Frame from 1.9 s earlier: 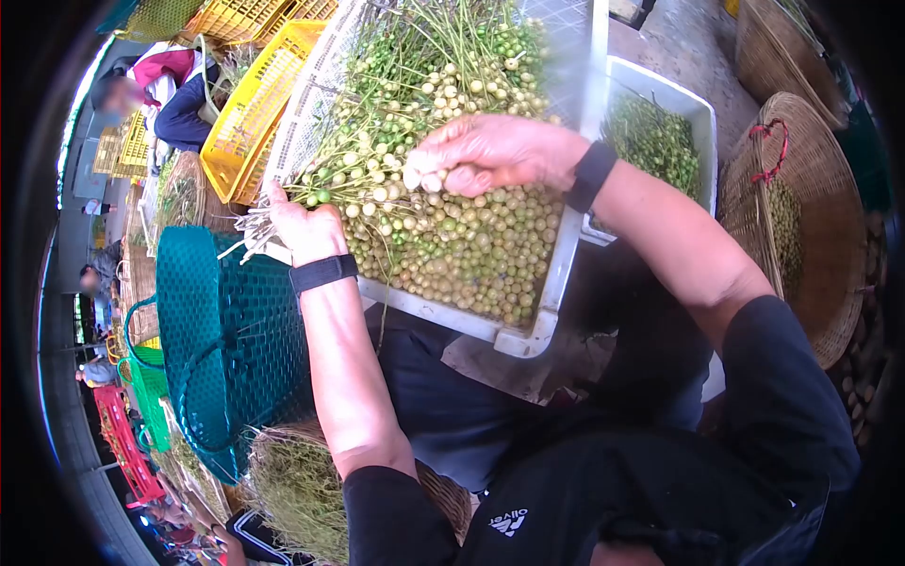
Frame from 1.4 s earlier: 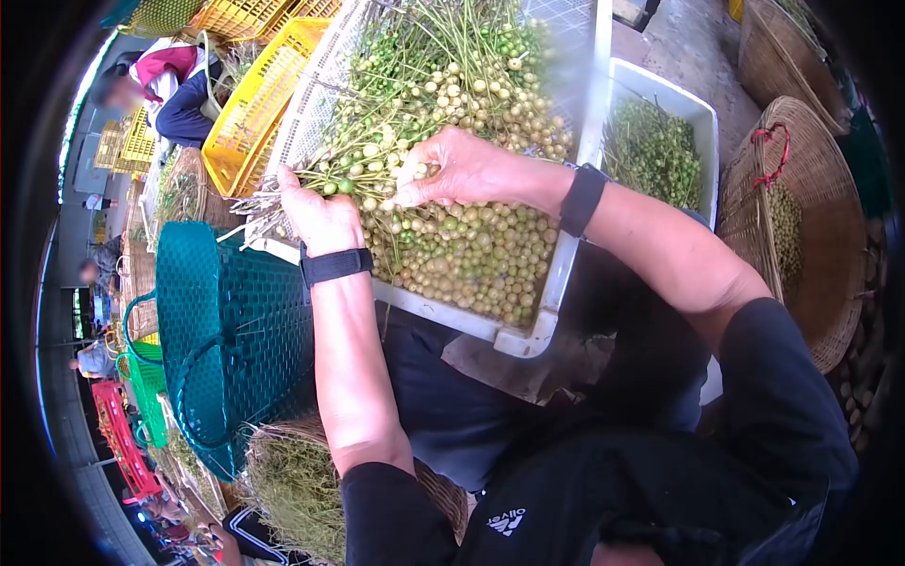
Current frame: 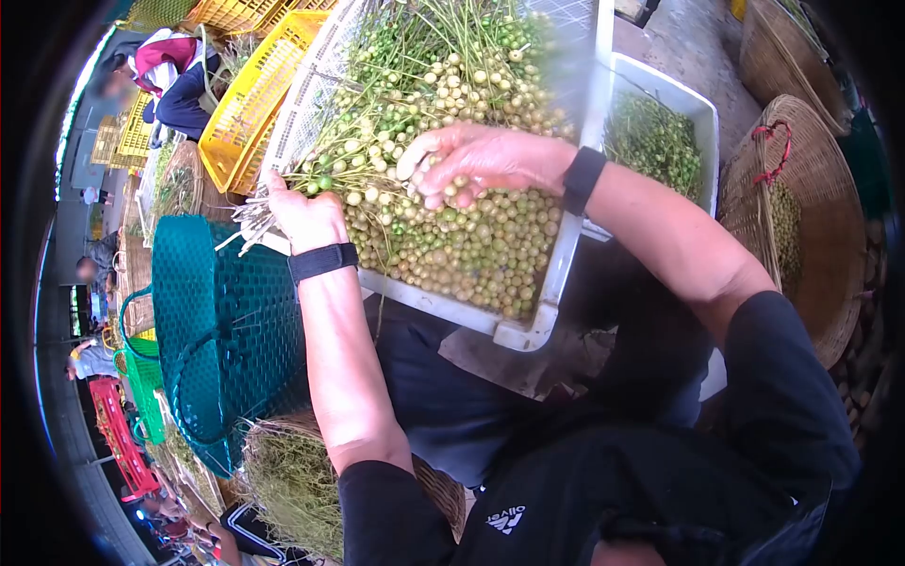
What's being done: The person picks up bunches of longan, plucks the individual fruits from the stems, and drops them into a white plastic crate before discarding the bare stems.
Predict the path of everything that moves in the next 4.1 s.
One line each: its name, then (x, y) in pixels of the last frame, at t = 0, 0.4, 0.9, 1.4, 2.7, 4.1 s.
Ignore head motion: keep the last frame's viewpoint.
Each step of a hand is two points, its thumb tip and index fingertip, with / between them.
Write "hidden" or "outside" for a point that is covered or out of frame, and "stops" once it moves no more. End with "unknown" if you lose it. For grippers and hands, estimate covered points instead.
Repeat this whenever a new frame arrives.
bunch of longan on stems: (339, 175) (340, 171) (342, 169) (347, 171) (342, 150) (370, 159)
left hand: (267, 169)/(286, 148) (276, 162)/(295, 139) (282, 161)/(301, 134) (272, 163)/(289, 140) (307, 118)/(307, 109) (323, 145)/(321, 163)
right hand: (415, 186)/(410, 181) (399, 204)/(404, 193) (408, 173)/(408, 186) (435, 164)/(427, 153) (389, 167)/(391, 177) (419, 198)/(421, 185)

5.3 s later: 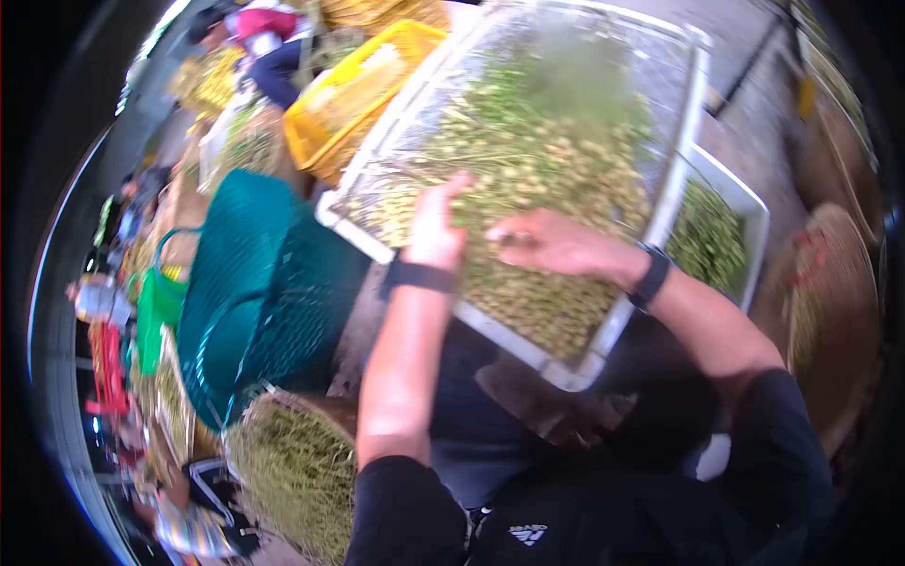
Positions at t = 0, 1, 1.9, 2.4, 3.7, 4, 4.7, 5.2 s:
bunch of longan on stems: (467, 198) (476, 181) (478, 177) (473, 179) (466, 190) (478, 186) stops
left hand: (464, 215)/(462, 186) (471, 157)/(474, 156) (476, 157)/(488, 153) (467, 158)/(480, 157) (443, 157)/(471, 161) (453, 155)/(476, 156) stops
right hand: (504, 253)/(497, 237) (519, 171)/(515, 177) (503, 189)/(500, 182) (529, 162)/(512, 179) (538, 188)/(539, 194) (506, 228)/(517, 230) (527, 200)/(518, 198) (530, 219)/(526, 209)

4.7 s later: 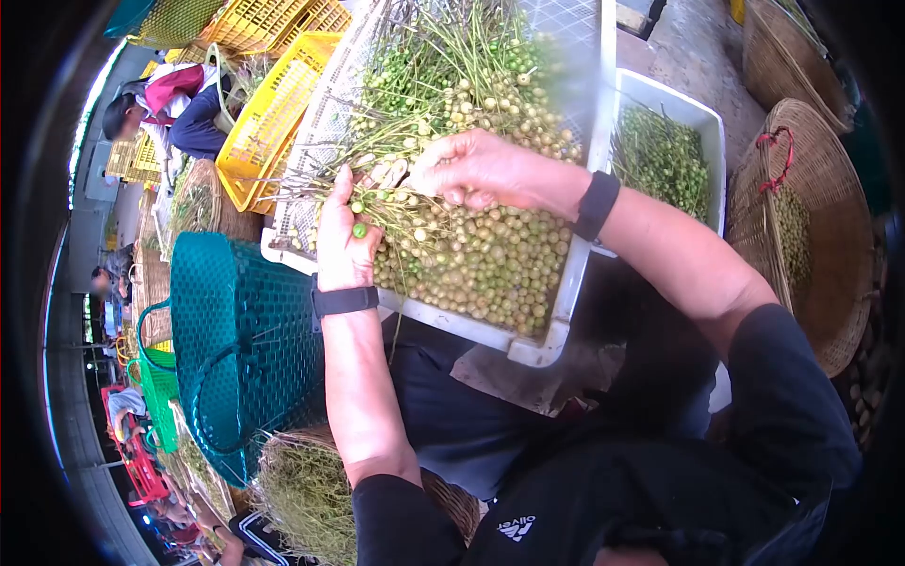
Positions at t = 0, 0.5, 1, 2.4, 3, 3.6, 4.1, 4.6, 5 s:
bunch of longan on stems: (376, 191) (381, 191) (382, 195) (387, 195) (391, 191) (398, 190) (396, 194) (384, 196) (378, 199)
left hand: (348, 164)/(373, 155) (353, 162)/(375, 156) (363, 160)/(383, 155) (364, 165)/(386, 155) (366, 162)/(394, 155) (374, 160)/(396, 148) (363, 163)/(386, 146) (344, 171)/(371, 155) (344, 170)/(370, 155)
right hand: (428, 186)/(420, 186) (443, 203)/(437, 194) (434, 207)/(400, 186) (418, 203)/(419, 192) (420, 164)/(424, 163) (436, 117)/(434, 135) (452, 183)/(459, 170) (442, 176)/(436, 182) (439, 208)/(441, 205)

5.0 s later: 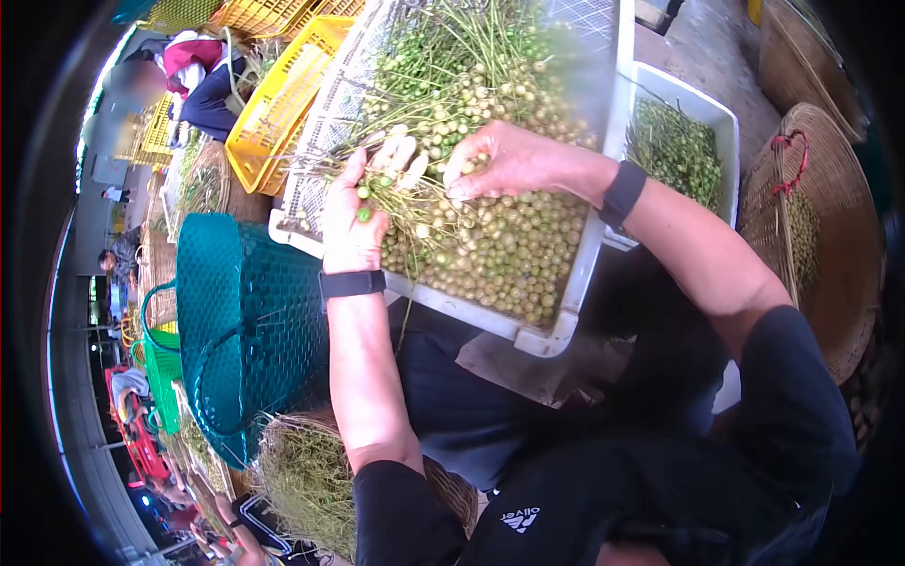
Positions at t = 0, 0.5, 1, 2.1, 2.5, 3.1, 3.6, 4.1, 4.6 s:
right hand: (451, 192)/(454, 188) (466, 117)/(453, 133) (459, 168)/(449, 162) (472, 147)/(460, 154) (468, 144)/(457, 150) (470, 136)/(462, 140) (447, 145)/(447, 145) (449, 127)/(439, 125) (443, 166)/(429, 153)

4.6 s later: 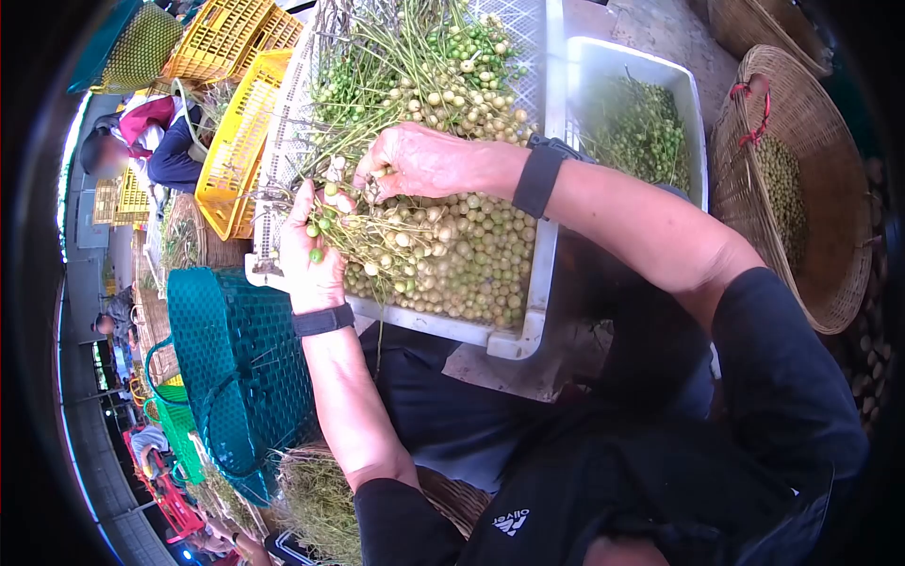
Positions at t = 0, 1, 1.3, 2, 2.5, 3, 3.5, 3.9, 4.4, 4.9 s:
bunch of longan on stems: (348, 215) (348, 218) (349, 221) (347, 226) (355, 227) (354, 231) (352, 233) (347, 236) stops
left hand: (304, 182)/(318, 172) (299, 190)/(319, 171) (293, 190)/(307, 183) (302, 194)/(312, 189) (297, 186)/(331, 169) (292, 191)/(325, 186) (292, 189)/(323, 188) (289, 192)/(310, 201) unknown
right hand: (378, 193)/(365, 182) (373, 156)/(377, 163) (379, 183)/(375, 188) (388, 161)/(385, 176) (385, 222)/(400, 224) (388, 220)/(410, 227) (381, 218)/(395, 230) (393, 212)/(394, 223) (387, 237)/(393, 243) (388, 195)/(374, 209)

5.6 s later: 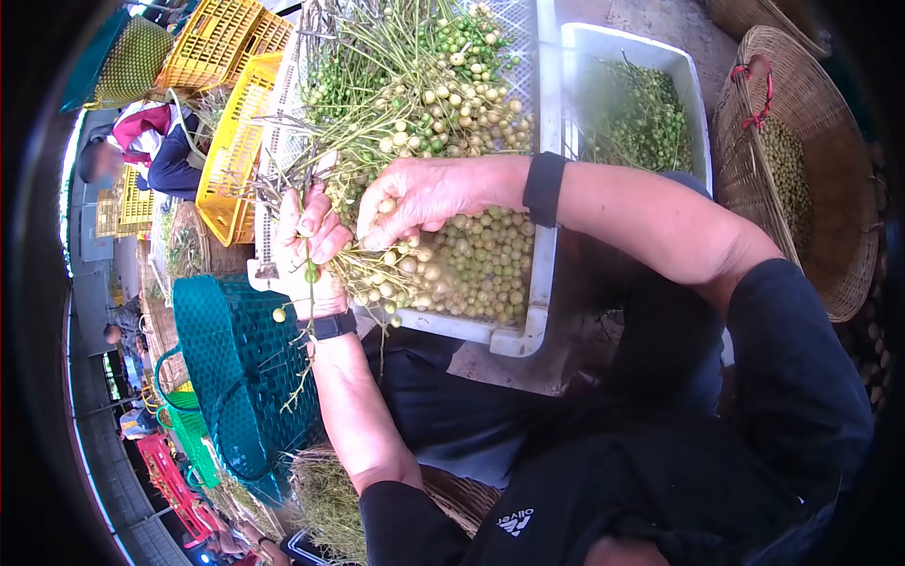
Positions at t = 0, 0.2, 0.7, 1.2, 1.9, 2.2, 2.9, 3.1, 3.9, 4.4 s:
left hand: (283, 193)/(306, 194) (277, 196)/(299, 201) (278, 192)/(302, 189) (279, 193)/(317, 164) (275, 191)/(305, 165) (274, 196)/(311, 168) (275, 191)/(314, 156) (275, 192)/(313, 157) (272, 193)/(297, 178) (276, 192)/(312, 156)
right hand: (370, 248)/(371, 246) (374, 225)/(377, 238) (372, 249)/(382, 259) (395, 239)/(383, 231) (375, 212)/(366, 205) (404, 229)/(369, 219) (366, 210)/(352, 213) (366, 210)/(354, 212) (383, 218)/(374, 218) (385, 240)/(388, 241)

